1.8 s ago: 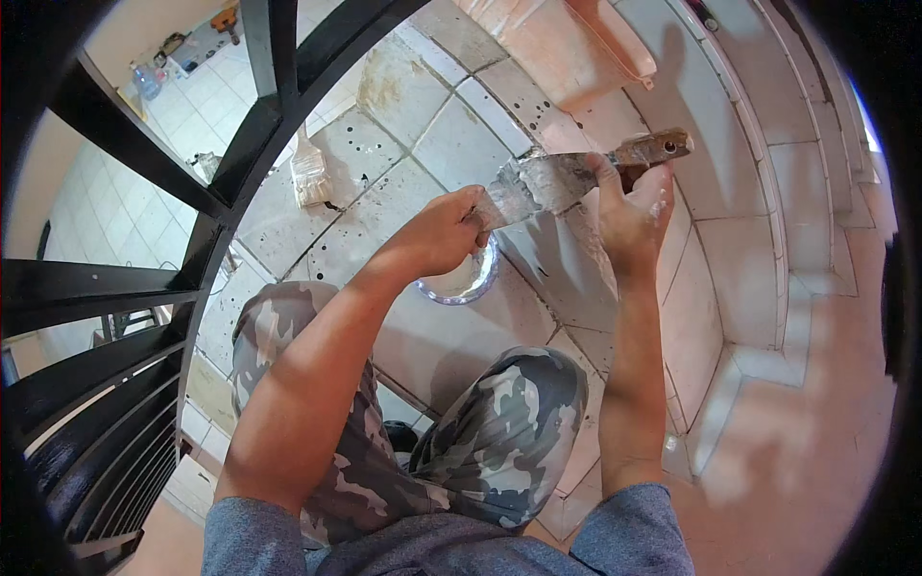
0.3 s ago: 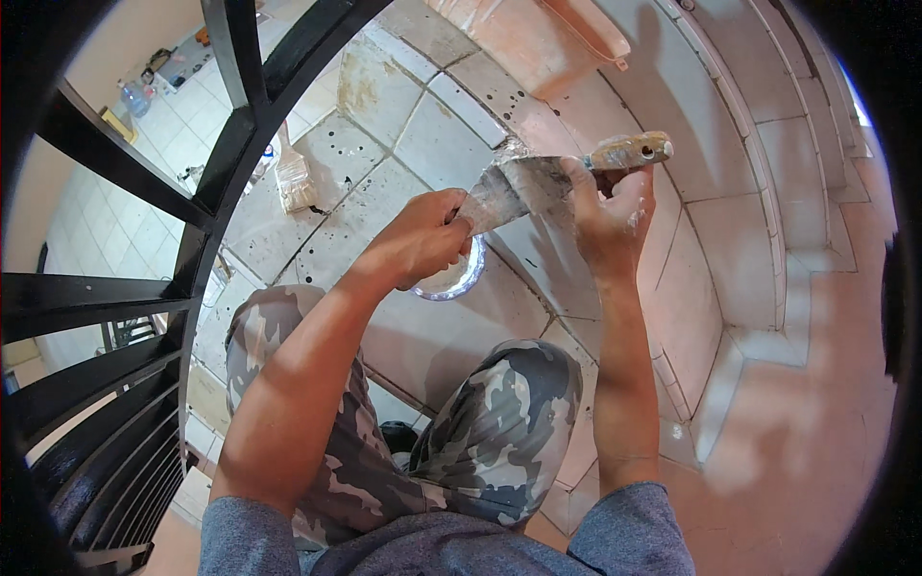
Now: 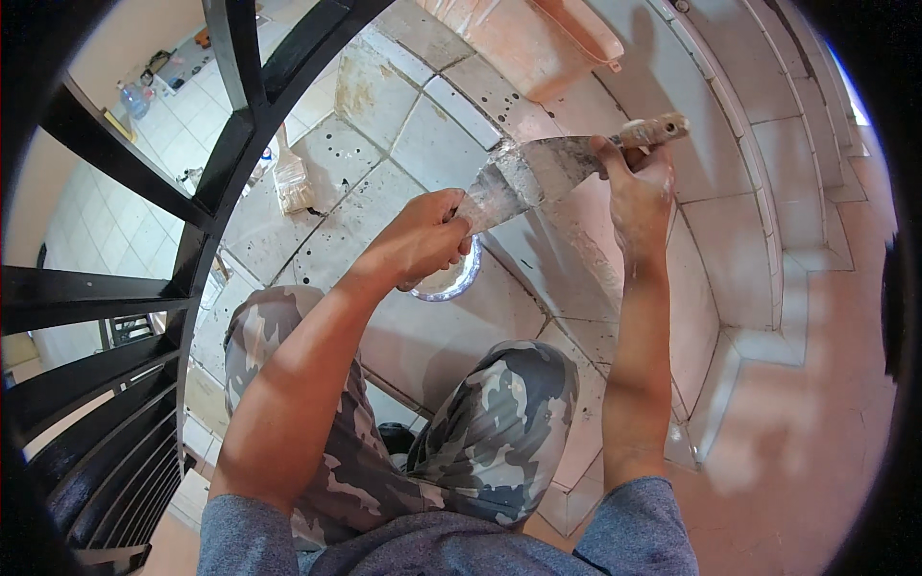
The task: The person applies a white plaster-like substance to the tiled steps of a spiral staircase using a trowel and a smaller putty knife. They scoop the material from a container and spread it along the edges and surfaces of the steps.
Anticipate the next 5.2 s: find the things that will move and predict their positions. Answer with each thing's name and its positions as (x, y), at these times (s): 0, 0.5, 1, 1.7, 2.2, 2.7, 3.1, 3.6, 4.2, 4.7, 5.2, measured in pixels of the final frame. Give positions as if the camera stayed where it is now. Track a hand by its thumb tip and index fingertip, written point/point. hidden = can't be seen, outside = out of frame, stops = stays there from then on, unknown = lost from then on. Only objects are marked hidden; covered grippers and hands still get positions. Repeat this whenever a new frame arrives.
wide scraper with wooden handle: (598, 148) (582, 139) (599, 139) (609, 135) (588, 135) (611, 172) (610, 181) (594, 178) (596, 169) (605, 161) (581, 140)
right hand: (592, 135)/(617, 136) (582, 128)/(598, 124) (596, 130)/(609, 128) (609, 123)/(620, 129) (587, 128)/(589, 139) (618, 163)/(619, 166) (607, 178)/(612, 177) (588, 176)/(596, 178) (590, 164)/(600, 167) (602, 150)/(616, 148) (574, 131)/(594, 129)

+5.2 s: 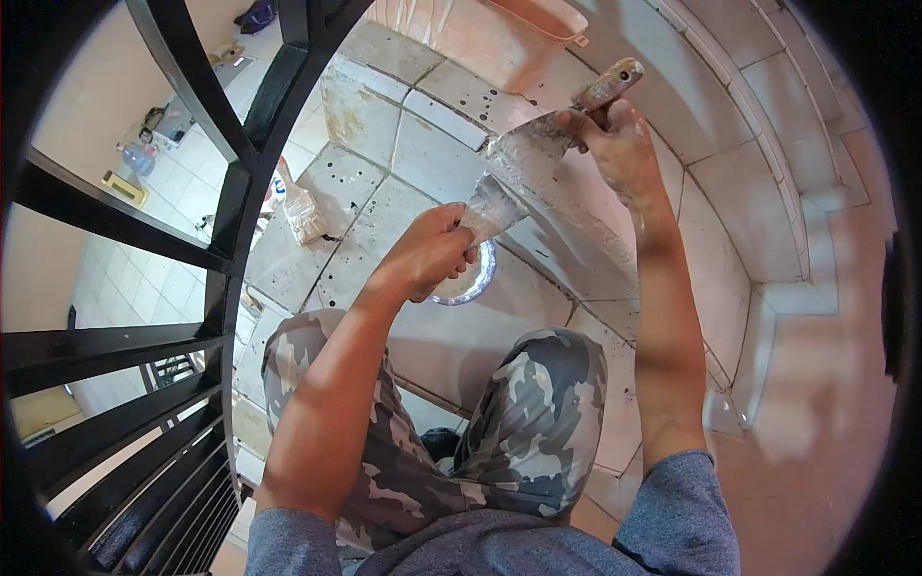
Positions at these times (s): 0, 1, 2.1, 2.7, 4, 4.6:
wide scraper with wooden handle: (566, 122) (571, 127) (562, 111) (545, 181) (563, 152) (574, 158)
smaller metal putty knife: (470, 229) (464, 228) (464, 224) (453, 217) (457, 221) (459, 222)
left hand: (469, 236)/(476, 239) (464, 233)/(471, 236) (462, 230)/(470, 235) (449, 228)/(455, 234) stops
right hand: (557, 115)/(578, 108) (569, 116)/(581, 115) (557, 92)/(574, 90) (531, 183)/(559, 166) (557, 152)/(587, 139) (565, 159)/(597, 142)

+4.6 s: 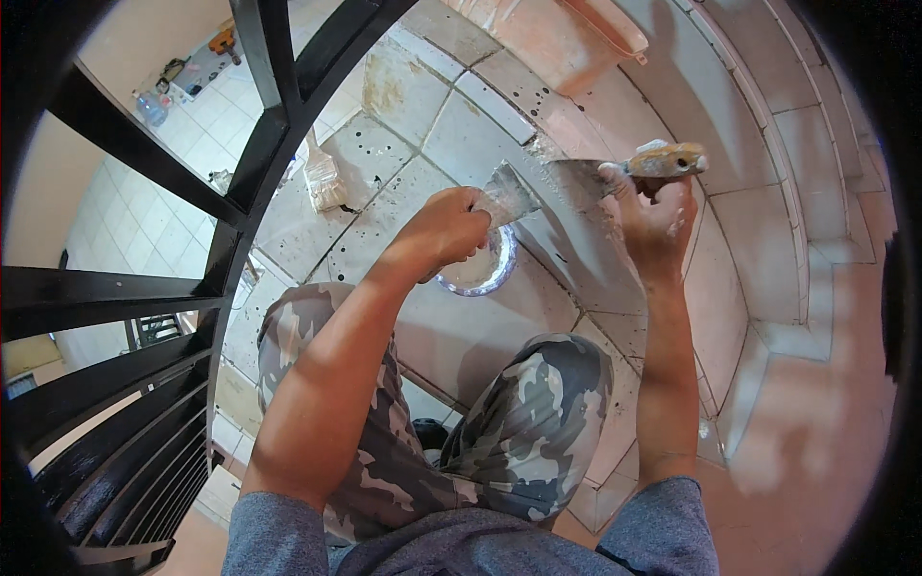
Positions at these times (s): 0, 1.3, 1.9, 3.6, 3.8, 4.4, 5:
wide scraper with wooden handle: (614, 170) (603, 133) (611, 132) (656, 203) (672, 225) (636, 174) (644, 178)
smaller metal putty knife: (486, 213) (482, 214) (484, 214) (473, 212) (471, 211) stops
right hand: (606, 169)/(637, 158) (594, 118)/(616, 110) (608, 119)/(627, 114) (654, 186)/(666, 192) (677, 211)/(683, 216) (641, 161)/(641, 165) (642, 166)/(647, 169)

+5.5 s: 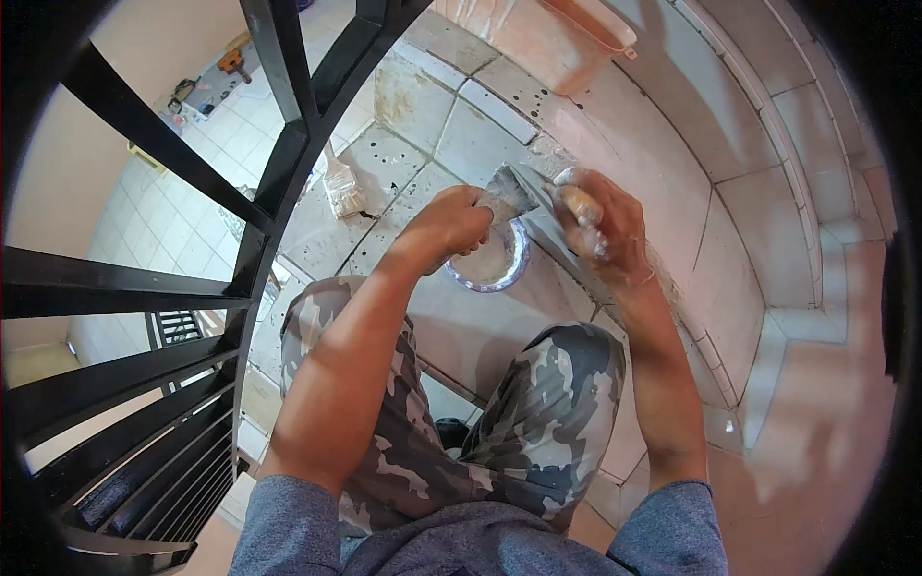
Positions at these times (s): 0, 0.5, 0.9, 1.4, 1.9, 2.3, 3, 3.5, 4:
wide scraper with wooden handle: (556, 199) (563, 201) (589, 180) (606, 175) (620, 168) (617, 163) (623, 163) (576, 166) (545, 220)
right hand: (558, 203)/(566, 185) (560, 204)/(571, 185) (584, 179)/(601, 174) (599, 170)/(621, 169) (611, 162)/(629, 167) (609, 157)/(629, 165) (615, 159)/(638, 156) (565, 173)/(591, 159) (547, 224)/(553, 210)

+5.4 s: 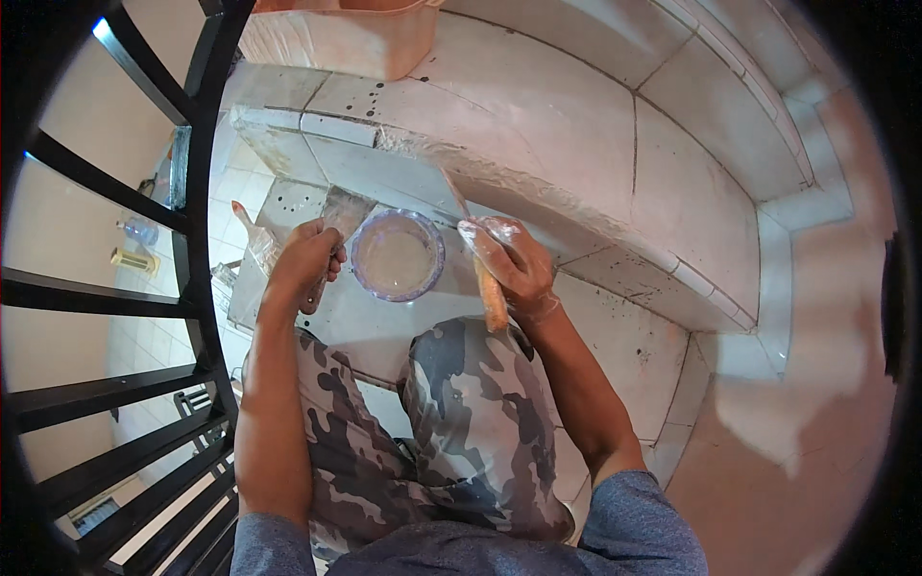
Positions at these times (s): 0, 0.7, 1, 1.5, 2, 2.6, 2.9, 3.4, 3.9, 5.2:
wide scraper with wooden handle: (475, 242) (520, 247) (565, 264) (615, 290) (671, 295) (642, 187) (639, 176) (665, 167) (654, 169) (644, 178)
right hand: (474, 251)/(471, 225) (509, 252)/(526, 236) (552, 263)/(571, 254) (607, 289)/(623, 286) (665, 294)/(697, 286) (636, 178)/(654, 145) (629, 171)/(646, 135) (661, 156)/(672, 129) (652, 162)/(662, 138) (649, 163)/(662, 168)

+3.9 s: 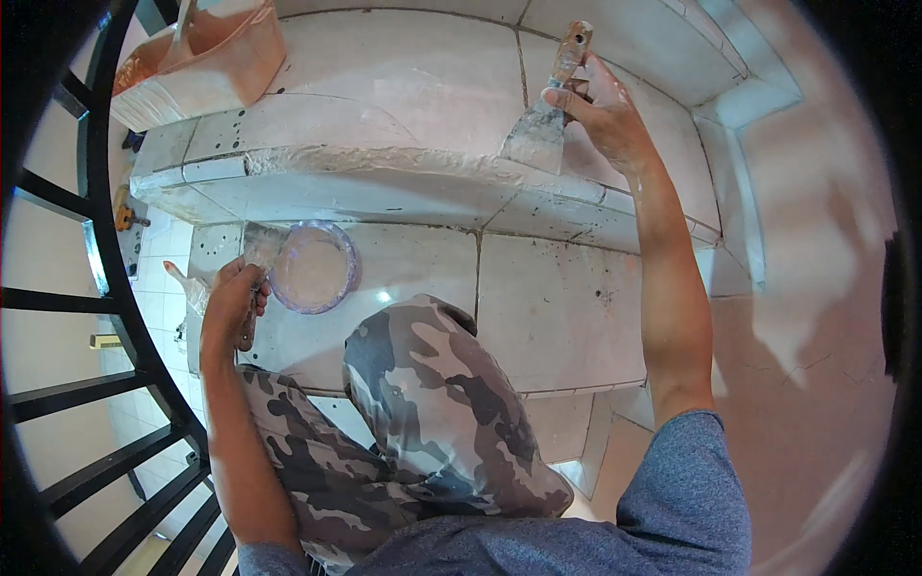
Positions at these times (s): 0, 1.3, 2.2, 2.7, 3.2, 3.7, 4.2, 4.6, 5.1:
wide scraper with wooden handle: (555, 98) (543, 110) (639, 169) (571, 216) (568, 189) (544, 151) (589, 177) (640, 210) (492, 133)
right hand: (547, 91)/(558, 62) (543, 92)/(562, 94) (636, 155)/(638, 160) (576, 216)/(582, 205) (571, 184)/(577, 180) (547, 141)/(556, 140) (593, 170)/(603, 169) (639, 204)/(644, 204) (490, 126)/(508, 122)

